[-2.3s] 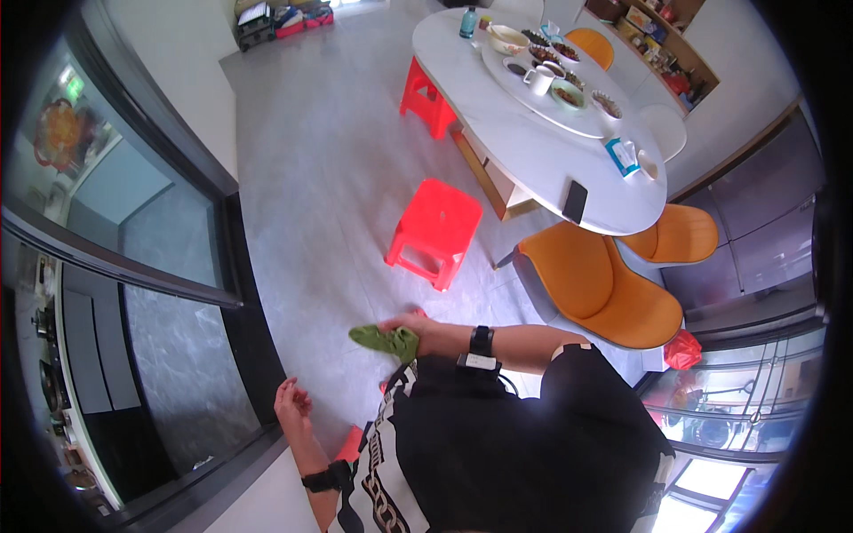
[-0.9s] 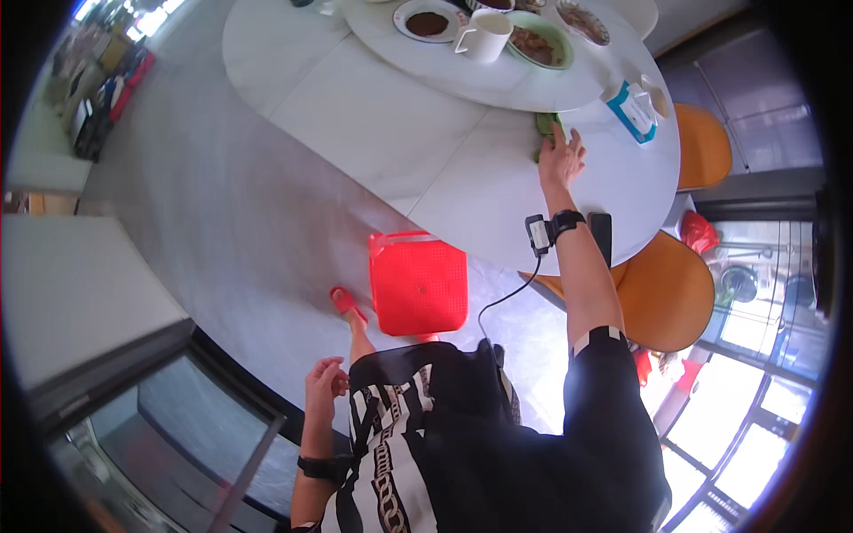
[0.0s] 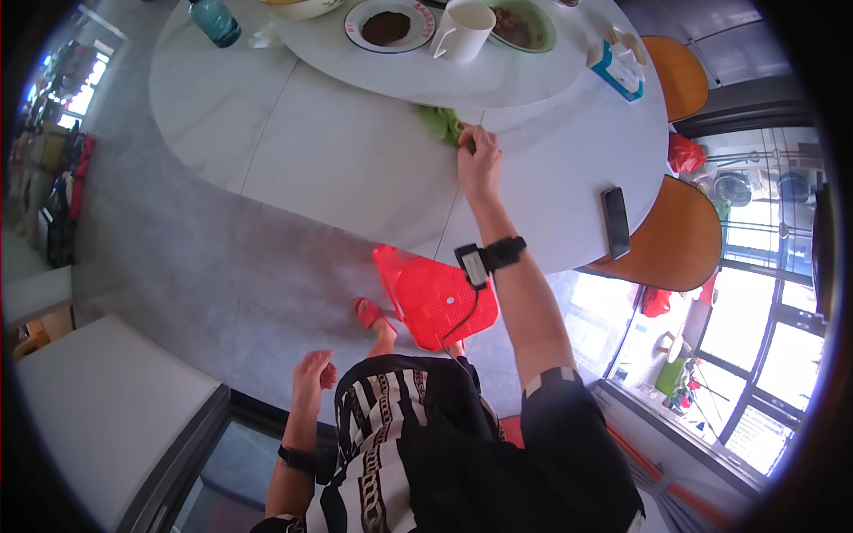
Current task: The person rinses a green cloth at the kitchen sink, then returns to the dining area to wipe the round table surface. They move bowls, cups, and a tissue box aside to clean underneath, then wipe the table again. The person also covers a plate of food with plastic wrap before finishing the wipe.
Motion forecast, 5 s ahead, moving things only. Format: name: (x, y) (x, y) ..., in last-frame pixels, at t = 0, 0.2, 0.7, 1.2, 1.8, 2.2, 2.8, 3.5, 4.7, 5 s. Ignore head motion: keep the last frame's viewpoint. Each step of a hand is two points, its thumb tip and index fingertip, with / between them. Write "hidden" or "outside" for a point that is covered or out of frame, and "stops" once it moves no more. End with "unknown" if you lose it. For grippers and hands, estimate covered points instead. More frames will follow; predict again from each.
green cloth: (443, 124) (458, 147) (480, 124) (532, 121) (390, 125) (564, 194) (543, 211) (521, 114) (507, 178) (401, 135)
left hand: (326, 355)/(329, 356) (326, 354)/(330, 355) (303, 234)/(308, 233) (317, 176)/(316, 165) (305, 174)/(307, 159) (290, 166)/(293, 151) (273, 145)/(275, 133) (299, 177)/(301, 161) (307, 177)/(313, 159) (297, 214)/(306, 209)
right hand: (469, 146)/(467, 141) (492, 164)/(494, 156) (475, 155)/(475, 130) (499, 146)/(512, 124) (432, 156)/(413, 149) (536, 238)/(559, 219) (476, 304)/(488, 294) (501, 129)/(518, 107) (464, 205)/(501, 183) (352, 175)/(391, 143)

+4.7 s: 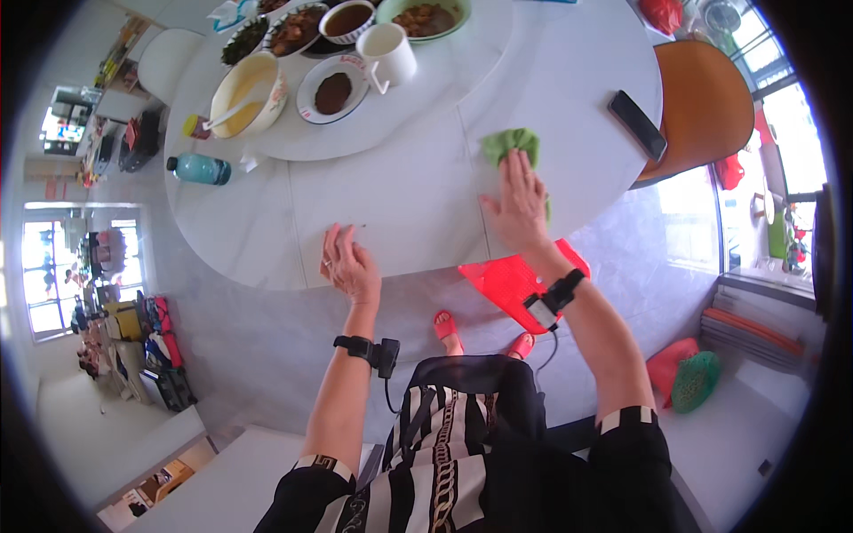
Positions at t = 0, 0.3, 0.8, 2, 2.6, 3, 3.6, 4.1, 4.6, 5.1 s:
green cloth: (513, 151) (405, 170) (351, 251) (626, 433) (610, 493) (604, 522) outside outside outside outside
left hand: (352, 246)/(349, 231) (361, 279)/(367, 271) (365, 270)/(384, 264) (584, 400)/(580, 417) (649, 456)/(641, 466) (661, 474)/(656, 481) outside outside (705, 528)/(702, 527) (709, 497)/(711, 495)
right hand: (491, 196)/(510, 159) (387, 226)/(400, 182) (363, 265)/(347, 259) (639, 442)/(647, 417) (610, 503)/(622, 492) (604, 532)/(612, 526) outside outside outside outside

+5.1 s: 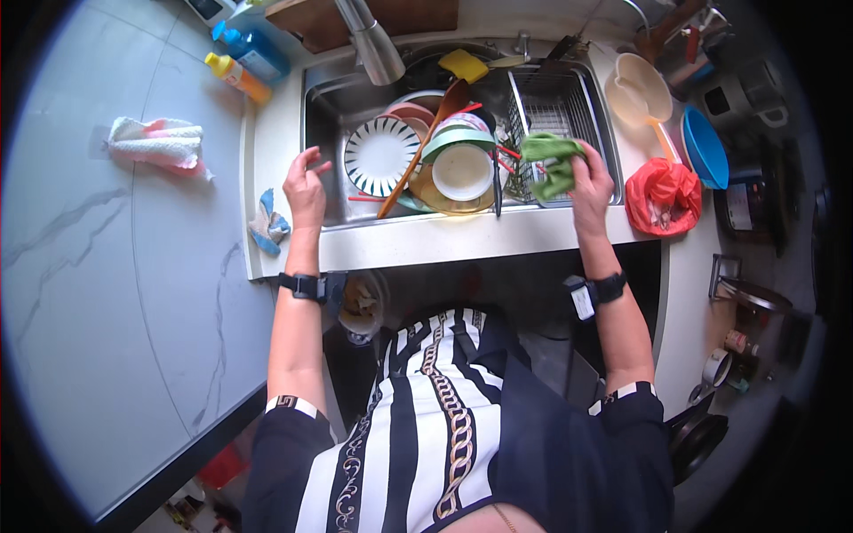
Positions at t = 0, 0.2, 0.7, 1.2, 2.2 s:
green cloth: (550, 164) (566, 215) (430, 235) (313, 251) (272, 130)
left hand: (310, 171)/(319, 152) (288, 211)/(292, 194) (292, 232)/(282, 220) (290, 234)/(280, 223) (292, 255)/(284, 247)
right hand: (577, 157)/(573, 143) (571, 225)/(575, 207) (450, 268)/(436, 246) (330, 255)/(318, 251) (281, 139)/(272, 127)

